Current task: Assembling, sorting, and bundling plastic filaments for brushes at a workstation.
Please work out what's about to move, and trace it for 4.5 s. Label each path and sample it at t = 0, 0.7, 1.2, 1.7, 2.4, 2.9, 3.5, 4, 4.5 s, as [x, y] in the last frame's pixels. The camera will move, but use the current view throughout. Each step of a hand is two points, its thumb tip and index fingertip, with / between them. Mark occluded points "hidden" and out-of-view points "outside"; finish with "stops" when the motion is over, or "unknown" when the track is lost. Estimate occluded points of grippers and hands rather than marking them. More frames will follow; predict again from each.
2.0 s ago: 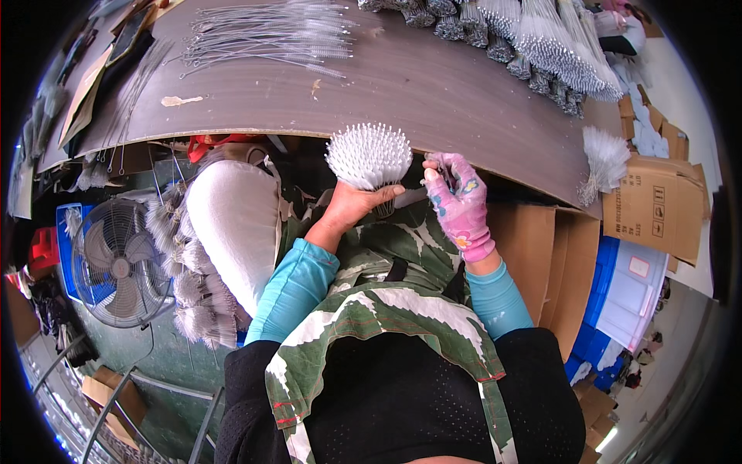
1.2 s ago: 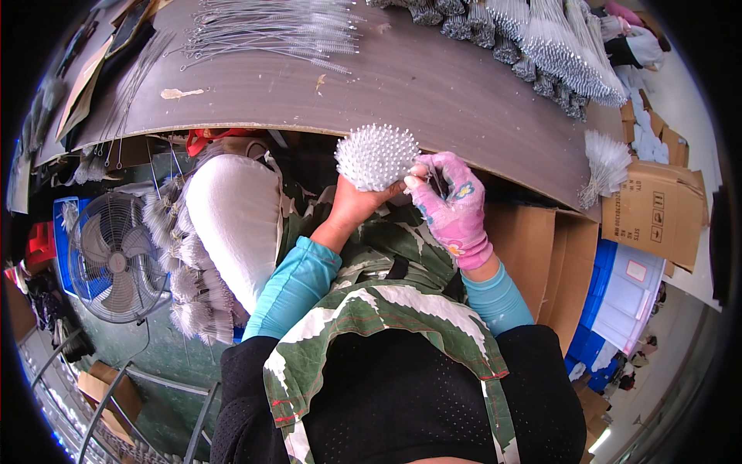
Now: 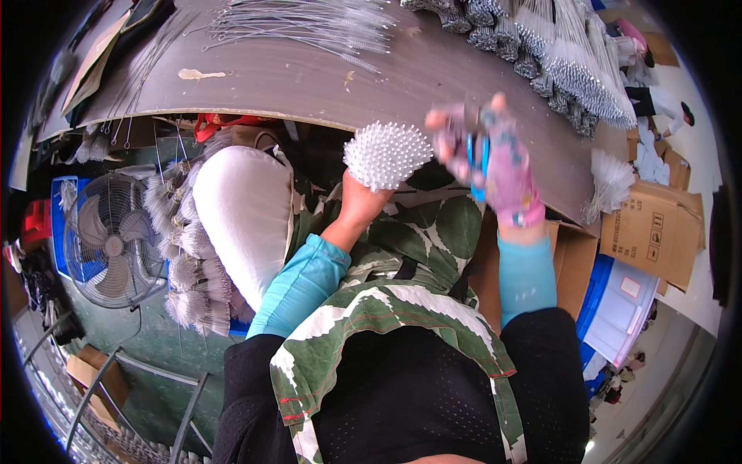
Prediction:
blue-handled scissors: [477, 148] [421, 201] [460, 182] [435, 174] [447, 196] [431, 180] [440, 180] [434, 178] [439, 164]
left hand: [405, 173]/[397, 151] [392, 174]/[389, 154] [409, 177]/[410, 151] [405, 183]/[382, 146] [381, 170]/[381, 156] [382, 167]/[376, 148] [385, 168]/[381, 149] [387, 165]/[380, 145] [388, 165]/[382, 143]
right hand: [481, 102]/[435, 120] [422, 173]/[403, 195] [435, 194]/[441, 163] [413, 165]/[416, 155] [452, 178]/[433, 185] [423, 177]/[444, 187] [438, 173]/[444, 191] [430, 169]/[437, 186] [431, 157]/[445, 176]

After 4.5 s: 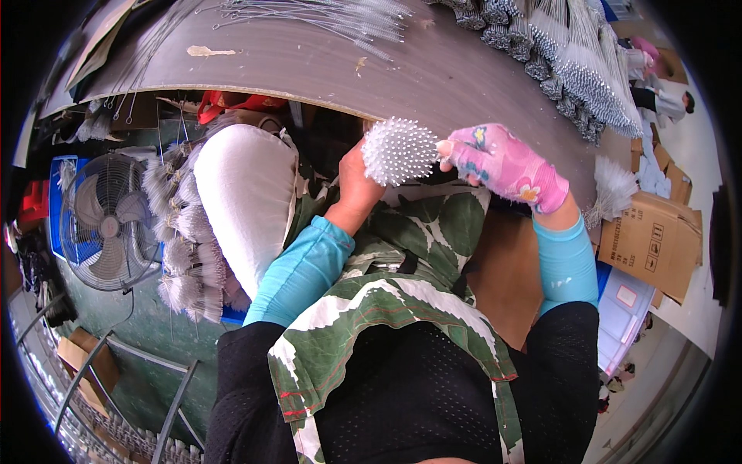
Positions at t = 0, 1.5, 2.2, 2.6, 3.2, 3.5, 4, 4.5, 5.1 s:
blue-handled scissors: [448, 155] [448, 166] [447, 165] [441, 170] [445, 168] [440, 162] [433, 158] [435, 164] [443, 171]
right hand: [441, 148]/[453, 169] [448, 158]/[449, 180] [448, 152]/[447, 183] [450, 153]/[436, 179] [451, 156]/[444, 185] [434, 153]/[441, 176] [429, 154]/[444, 166] [430, 149]/[438, 177] [441, 159]/[443, 186]

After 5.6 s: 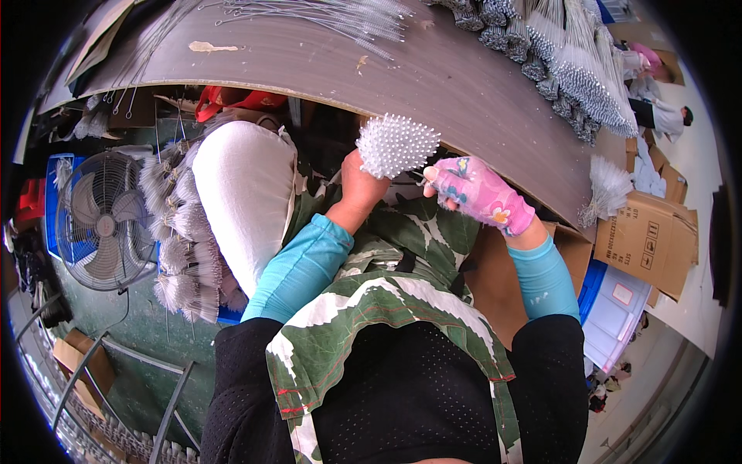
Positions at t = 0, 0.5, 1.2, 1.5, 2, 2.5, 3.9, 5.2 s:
bundle of white-bristled wire brushes: [395, 147] [397, 148] [411, 152] [414, 158] [418, 154] [416, 156] [466, 198] [459, 212]
blue-handled scissors: [430, 179] [429, 178] [467, 158] [464, 170] [478, 168] [504, 129] [556, 179] [548, 181]
left hand: [391, 160]/[391, 149] [394, 160]/[392, 147] [410, 169]/[412, 147] [413, 167]/[417, 148] [430, 189]/[428, 151] [433, 170]/[426, 136] [468, 197]/[470, 186] [466, 205]/[470, 196]
right hand: [429, 171]/[432, 195] [429, 172]/[430, 190] [440, 184]/[448, 130] [437, 189]/[446, 136] [447, 175]/[458, 138] [467, 134]/[477, 101] [526, 178]/[530, 165] [521, 194]/[523, 185]

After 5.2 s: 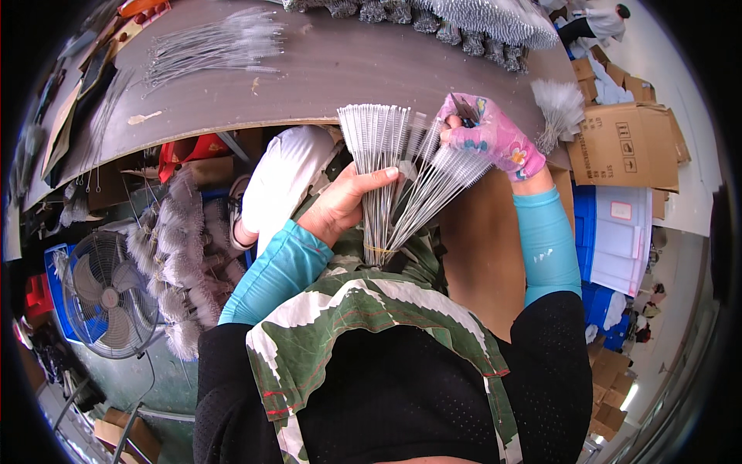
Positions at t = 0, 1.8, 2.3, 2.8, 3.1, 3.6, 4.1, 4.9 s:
bundle of white-bristled wire brushes: [392, 180] [405, 173] [399, 172] [391, 173] [384, 173] [399, 170] [405, 175] [413, 172]
blue-handled scissors: [466, 115] [464, 97] [424, 95] [426, 92] [419, 91] [431, 96] [442, 96] [447, 90]
left hand: [396, 171]/[403, 163] [398, 159]/[415, 151] [408, 170]/[415, 157] [395, 170]/[404, 159] [390, 172]/[400, 157] [381, 168]/[377, 156] [249, 224]/[246, 232] [251, 231]/[250, 236]
right hand: [443, 138]/[444, 129] [430, 106]/[428, 102] [404, 114]/[411, 108] [404, 121]/[398, 104] [397, 118]/[391, 101] [412, 114]/[405, 100] [423, 110]/[416, 98] [430, 108]/[422, 95]

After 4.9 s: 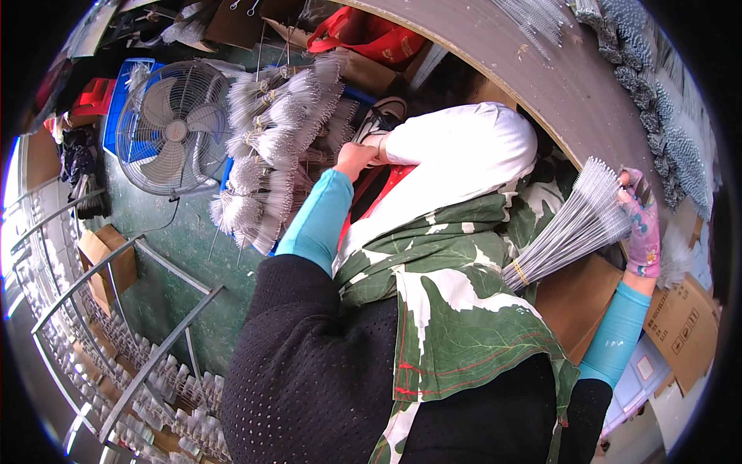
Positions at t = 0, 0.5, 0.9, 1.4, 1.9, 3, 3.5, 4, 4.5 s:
left hand: [373, 152]/[369, 156] [374, 141]/[365, 143] [384, 131]/[381, 125] [379, 147]/[373, 139] [391, 166]/[395, 176] [409, 117]/[408, 123] [418, 105]/[408, 121] [388, 102]/[392, 104] [360, 122]/[352, 132]

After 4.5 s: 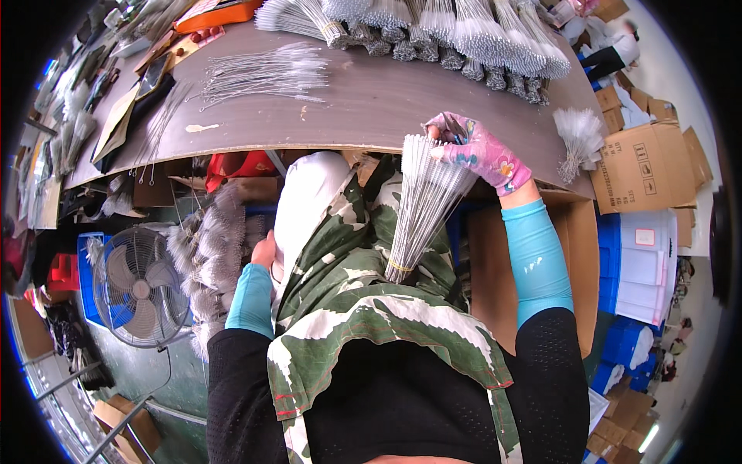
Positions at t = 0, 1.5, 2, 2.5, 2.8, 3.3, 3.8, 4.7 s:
bundle of white-bristled wire brushes: [422, 205] [422, 210] [416, 208] [425, 205] [423, 203] [409, 189] [406, 192] [413, 208]
blue-handled scissors: [456, 132] [442, 141] [433, 137] [453, 133] [454, 133] [459, 159] [460, 143] [473, 174]
left hand: [268, 230]/[269, 241] [276, 236]/[273, 236] [271, 253]/[266, 249] [269, 254]/[262, 249] [268, 254]/[262, 253] [392, 216]/[395, 185] [402, 200]/[419, 184] [418, 216]/[426, 206]
right hand: [436, 150]/[431, 136] [422, 157]/[422, 145] [413, 153]/[413, 144] [435, 153]/[435, 142] [435, 153]/[428, 138] [436, 182]/[431, 168] [440, 160]/[433, 145] [449, 185]/[449, 172]

